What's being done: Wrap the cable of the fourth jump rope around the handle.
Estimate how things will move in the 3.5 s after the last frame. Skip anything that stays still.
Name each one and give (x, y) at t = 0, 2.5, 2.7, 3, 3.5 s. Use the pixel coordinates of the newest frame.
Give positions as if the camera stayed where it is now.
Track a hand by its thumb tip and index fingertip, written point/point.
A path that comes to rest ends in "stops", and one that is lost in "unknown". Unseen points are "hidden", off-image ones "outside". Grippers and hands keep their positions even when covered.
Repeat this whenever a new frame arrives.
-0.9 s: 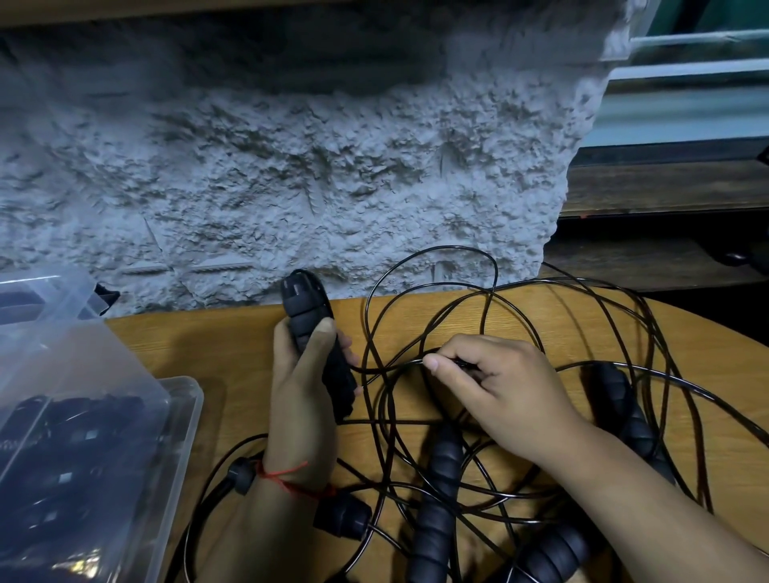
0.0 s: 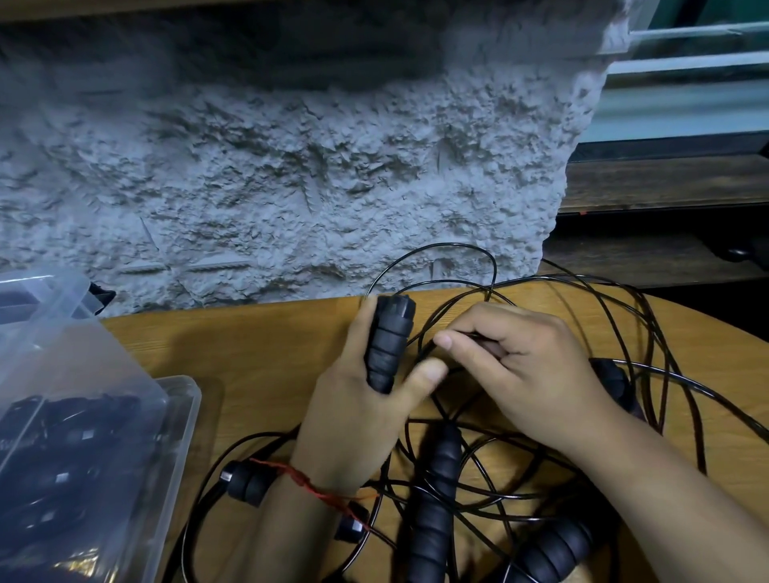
black jump rope with foam handles: (387, 349) (353, 351) (363, 349) (363, 336) (338, 323)
right hand: (443, 331)/(445, 343) (395, 395)/(408, 400) (400, 399)/(422, 402) (404, 387)/(419, 394) (414, 367)/(426, 371)

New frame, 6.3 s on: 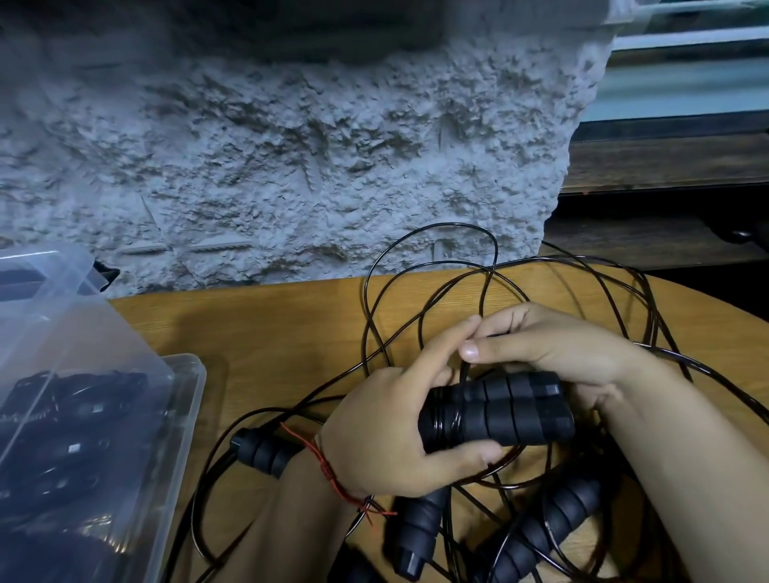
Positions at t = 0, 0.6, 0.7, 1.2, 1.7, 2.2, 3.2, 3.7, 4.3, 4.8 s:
black jump rope with foam handles: (478, 412) (449, 367) (451, 365) (392, 318) (380, 312) (381, 309) (371, 309) (392, 314) (379, 311) (421, 339)
left hand: (500, 412)/(499, 355) (462, 389)/(430, 335) (464, 392)/(428, 342) (410, 327)/(371, 333) (378, 313)/(387, 316) (376, 308)/(384, 311) (374, 303)/(373, 311) (430, 346)/(386, 289) (410, 324)/(365, 295) (427, 337)/(414, 307)
right hand: (471, 370)/(454, 364) (454, 337)/(450, 341) (450, 335)/(452, 350) (425, 342)/(421, 333) (441, 361)/(423, 365) (441, 333)/(428, 357) (457, 343)/(464, 352) (440, 343)/(435, 374) (421, 394)/(403, 416) (466, 301)/(466, 317)

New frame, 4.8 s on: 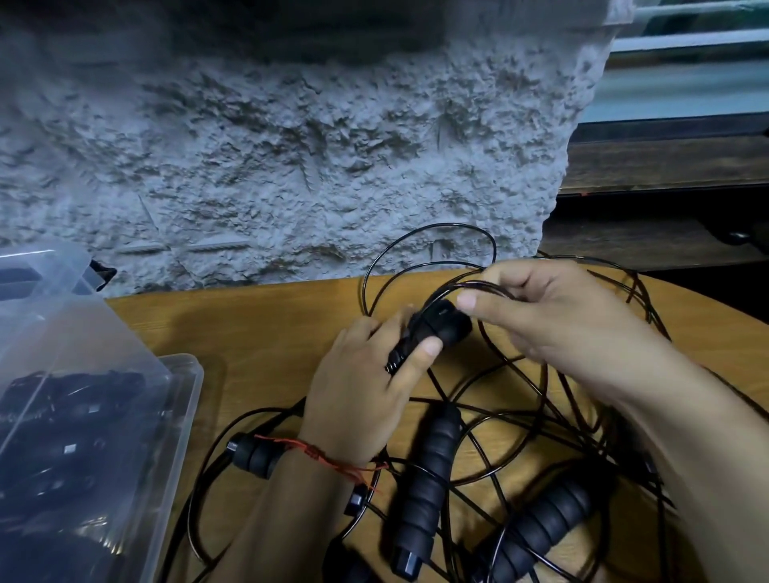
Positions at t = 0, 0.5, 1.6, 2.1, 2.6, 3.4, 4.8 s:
black jump rope with foam handles: (421, 339) (459, 368) (392, 317) (348, 309) (362, 307) (358, 302) (381, 309)
left hand: (427, 338)/(414, 307) (435, 350)/(436, 309) (416, 327)/(402, 329) (352, 297)/(366, 300) (368, 291)/(369, 311) (352, 293)/(374, 310) (403, 329)/(367, 294)
right hand: (466, 302)/(466, 317) (469, 297)/(466, 304) (436, 337)/(441, 358) (424, 348)/(432, 368) (435, 320)/(435, 345) (436, 322)/(441, 310) (413, 347)/(411, 362)

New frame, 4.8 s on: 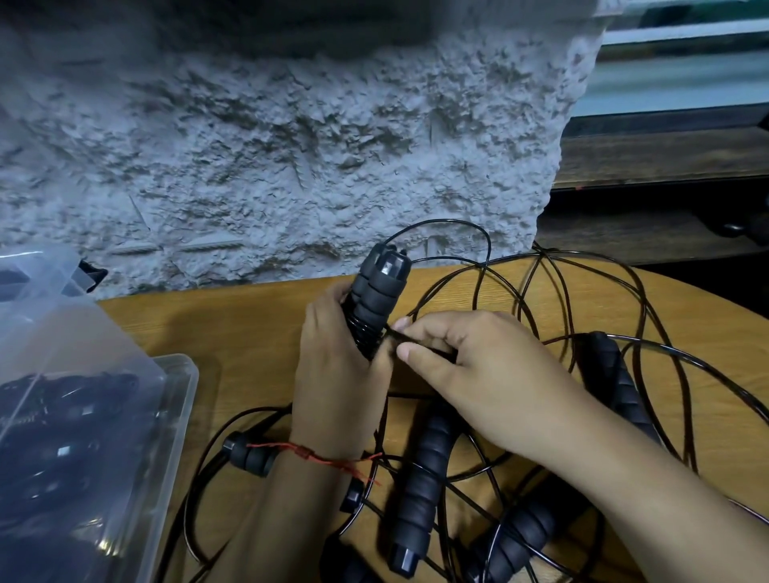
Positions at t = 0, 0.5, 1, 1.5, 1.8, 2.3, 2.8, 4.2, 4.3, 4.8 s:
black jump rope with foam handles: (373, 307) (377, 318) (387, 326) (446, 379) (451, 390) (384, 310) (343, 304) (397, 340) (418, 359) (457, 392)
left hand: (395, 326)/(360, 292) (402, 331)/(372, 312) (410, 320)/(388, 322) (450, 376)/(450, 346) (477, 422)/(432, 328) (403, 322)/(392, 309) (349, 295)/(356, 297) (421, 344)/(409, 318) (444, 362)/(429, 338) (482, 424)/(448, 335)
right hand: (405, 344)/(403, 359) (421, 359)/(443, 371) (436, 365)/(466, 377) (454, 307)/(452, 307) (458, 327)/(460, 331) (433, 328)/(431, 334) (440, 311)/(433, 305) (424, 332)/(423, 331) (435, 316)/(430, 311) (467, 347)/(466, 343)

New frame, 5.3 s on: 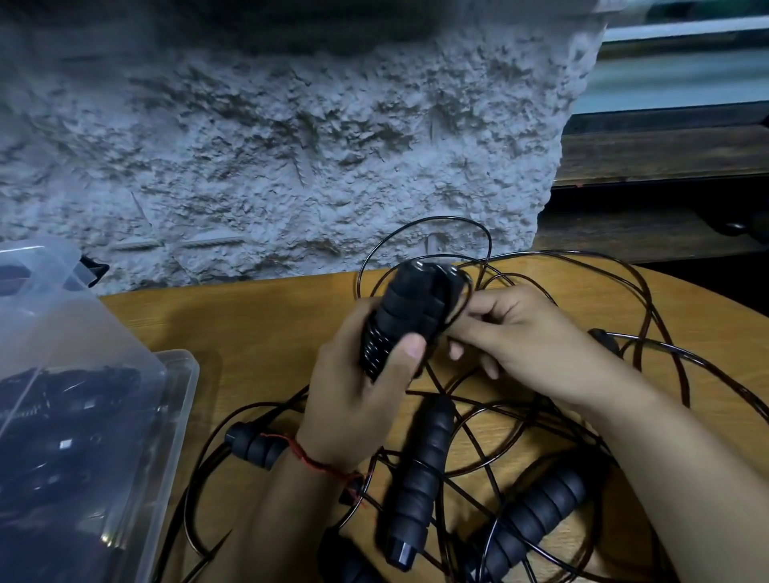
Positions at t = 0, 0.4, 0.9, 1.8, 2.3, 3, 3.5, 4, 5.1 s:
black jump rope with foam handles: (404, 325) (370, 309) (382, 304) (386, 317) (404, 340) (436, 373) (395, 321) (388, 315) (402, 328)
left hand: (413, 333)/(415, 319) (375, 301)/(382, 302) (411, 323)/(387, 290) (401, 333)/(382, 303) (435, 335)/(415, 331) (446, 379)/(434, 325) (364, 302)/(399, 308) (359, 288)/(390, 300) (424, 343)/(407, 305)
right hand: (441, 321)/(434, 338) (431, 328)/(429, 336) (433, 328)/(419, 328) (408, 352)/(400, 342) (446, 335)/(422, 300) (457, 328)/(425, 313) (445, 322)/(445, 320) (433, 325)/(443, 336) (428, 347)/(430, 339)

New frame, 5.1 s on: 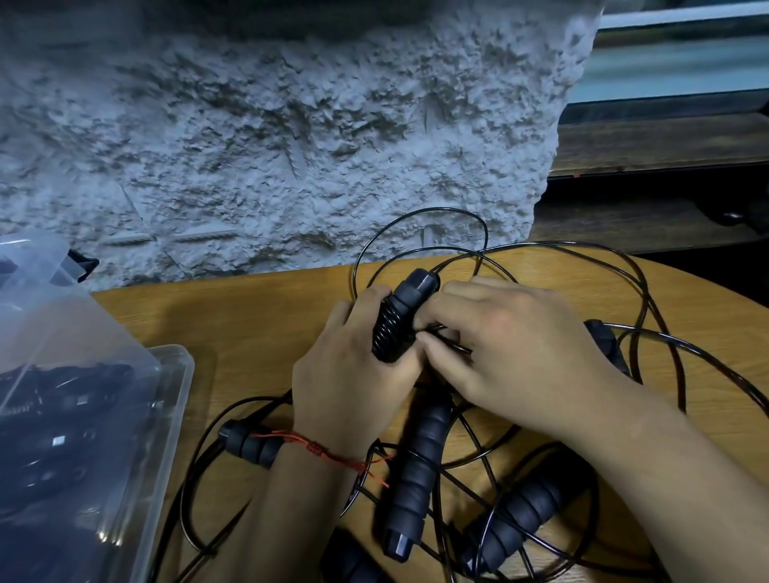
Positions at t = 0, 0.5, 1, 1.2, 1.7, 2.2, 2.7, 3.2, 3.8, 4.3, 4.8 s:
black jump rope with foam handles: (398, 320) (407, 339) (434, 365) (455, 352) (466, 348) (459, 341) (450, 362) (460, 371) (460, 376) (448, 377) (435, 389)
right hand: (424, 339)/(425, 330) (396, 362)/(395, 300) (443, 312)/(414, 300) (488, 283)/(454, 269) (492, 273)/(468, 261) (491, 301)/(467, 260) (452, 298)/(456, 342) (477, 279)/(470, 346) (460, 288)/(476, 353) (432, 332)/(473, 366) (428, 345)/(465, 379)

